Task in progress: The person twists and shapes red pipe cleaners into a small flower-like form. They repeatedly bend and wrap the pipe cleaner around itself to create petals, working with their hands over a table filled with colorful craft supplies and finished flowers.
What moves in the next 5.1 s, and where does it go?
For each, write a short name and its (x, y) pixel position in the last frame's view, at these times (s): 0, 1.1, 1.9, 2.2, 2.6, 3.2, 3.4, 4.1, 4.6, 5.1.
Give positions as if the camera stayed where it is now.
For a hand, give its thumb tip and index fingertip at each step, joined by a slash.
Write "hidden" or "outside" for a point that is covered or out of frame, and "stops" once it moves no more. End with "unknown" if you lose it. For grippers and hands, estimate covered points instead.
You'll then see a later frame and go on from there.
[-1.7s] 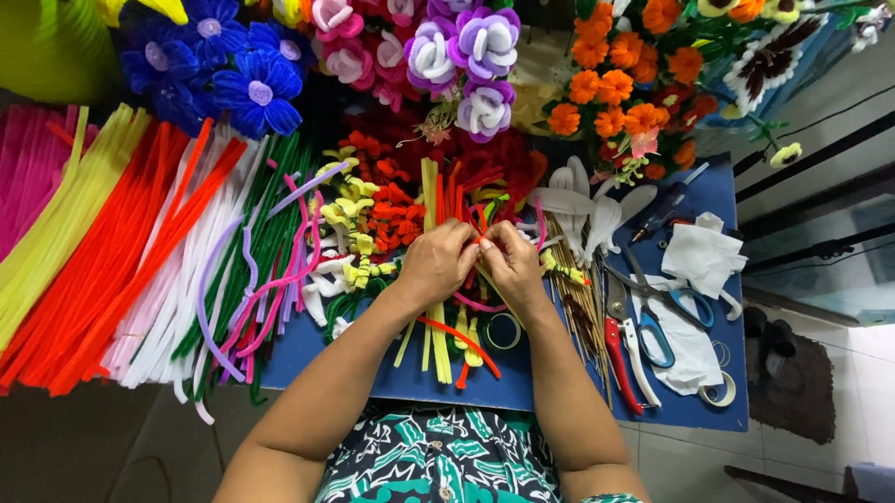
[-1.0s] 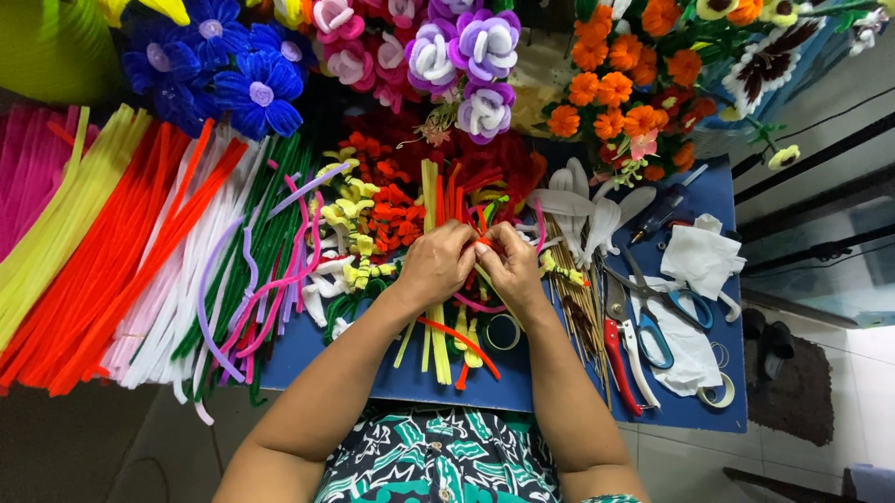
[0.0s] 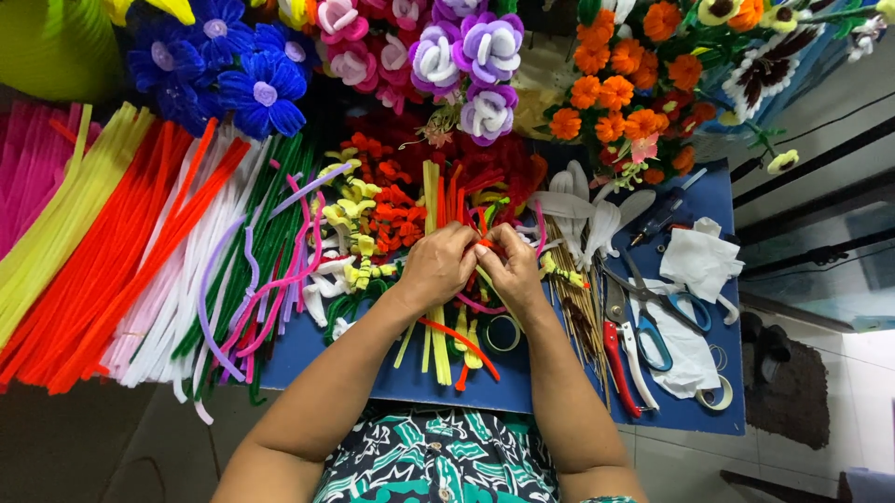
red and yellow pipe cleaner flower piece: (477, 243) (477, 242) (478, 239) (482, 238) (483, 237) (484, 237) (484, 239) (468, 231) (450, 225) (445, 227)
left hand: (478, 247)/(475, 245) (475, 249)/(474, 248) (479, 245)/(472, 246) (485, 238)/(482, 241) (486, 236)/(484, 234) (487, 237)/(484, 237) (486, 236)/(486, 233) (463, 217)/(468, 217) (431, 198)/(438, 201) (422, 196)/(427, 188)
right hand: (478, 247)/(483, 250) (475, 245)/(480, 247) (484, 240)/(484, 247) (494, 237)/(486, 242) (498, 237)/(495, 233) (506, 238)/(505, 237) (501, 238)/(502, 237) (472, 251)/(468, 240) (486, 238)/(485, 234) (513, 234)/(500, 212)

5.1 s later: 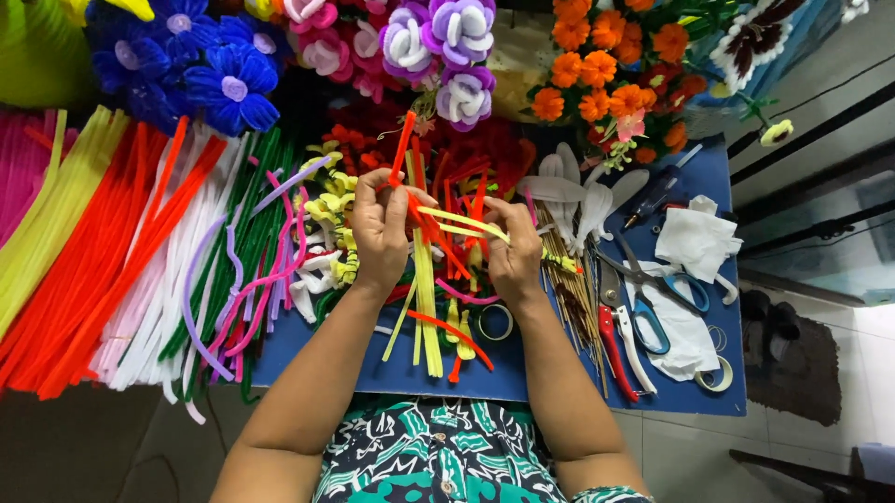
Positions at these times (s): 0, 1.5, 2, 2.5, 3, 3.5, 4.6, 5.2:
red and yellow pipe cleaner flower piece: (427, 218) (456, 222) (471, 230) (445, 226) (457, 222) (462, 223) (466, 222) (471, 221)
left hand: (400, 187)/(405, 178) (440, 207)/(446, 201) (464, 231)/(475, 227) (425, 196)/(433, 193) (434, 202)/(442, 199) (448, 211)/(456, 208) (455, 217)/(464, 217) (456, 218)/(466, 220)
right hand: (498, 222)/(484, 200) (500, 218)/(524, 180) (473, 236)/(479, 197) (444, 261)/(448, 216) (470, 228)/(482, 189) (471, 230)/(486, 190) (472, 229)/(484, 190) (488, 223)/(507, 184)

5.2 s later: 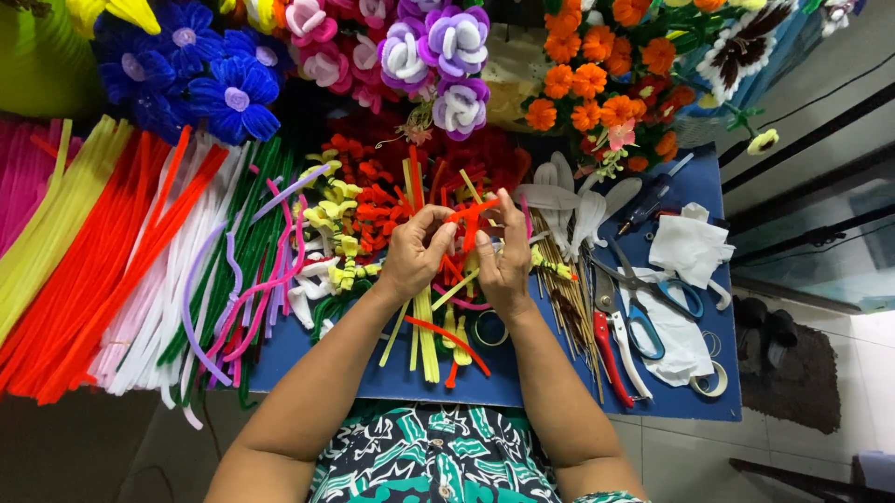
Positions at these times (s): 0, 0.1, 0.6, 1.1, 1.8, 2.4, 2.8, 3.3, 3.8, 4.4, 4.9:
right hand: (484, 230)/(503, 192) (480, 230)/(484, 196) (496, 220)/(493, 206) (493, 224)/(487, 220) (493, 224)/(481, 225) (485, 226)/(473, 229) (480, 227)/(471, 231) (476, 228)/(468, 231) (461, 239)/(462, 233) (467, 235)/(464, 237) (478, 229)/(472, 235)

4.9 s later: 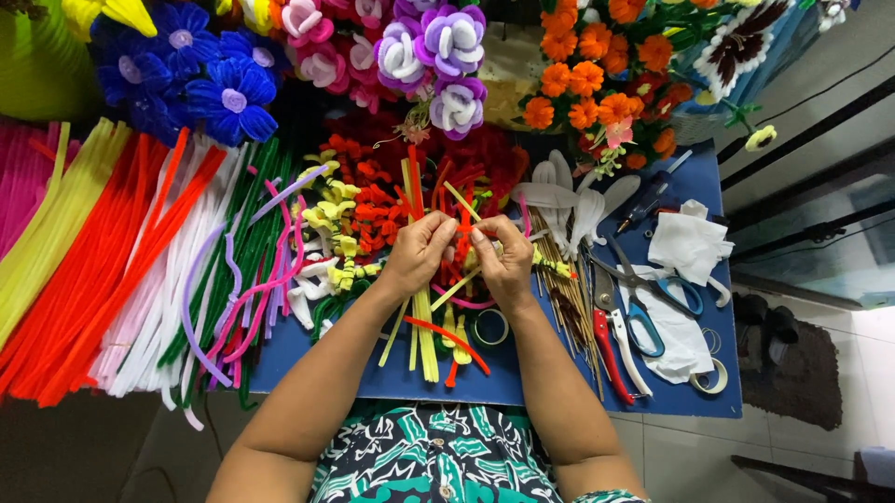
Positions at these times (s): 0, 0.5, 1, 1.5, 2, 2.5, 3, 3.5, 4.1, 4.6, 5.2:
left hand: (454, 222)/(463, 239) (460, 228)/(468, 230) (461, 232)/(465, 232) (464, 238)/(472, 239) stops
right hand: (477, 228)/(471, 234) (485, 222)/(479, 228) (486, 223)/(482, 225) (488, 224)/(484, 224) (487, 224)/(481, 226) (487, 224)/(481, 225) (480, 225)/(480, 210) (488, 227)/(502, 197) (507, 218)/(509, 187) (507, 217)/(505, 191) (471, 231)/(462, 219)

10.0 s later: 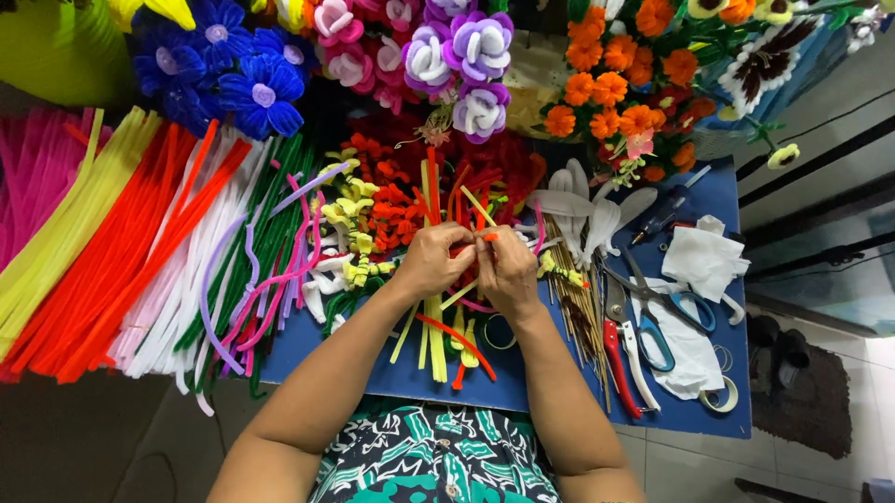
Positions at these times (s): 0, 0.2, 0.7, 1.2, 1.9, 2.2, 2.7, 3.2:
left hand: (474, 246)/(479, 245) (477, 244)/(480, 242) (479, 241)/(480, 235) (465, 221)/(473, 212) (371, 230)/(370, 211) (397, 252)/(402, 239) (331, 249)/(317, 226) (308, 248)/(310, 226)
right hand: (477, 239)/(472, 238) (485, 235)/(478, 236) (507, 226)/(492, 233) (519, 221)/(509, 225) stops

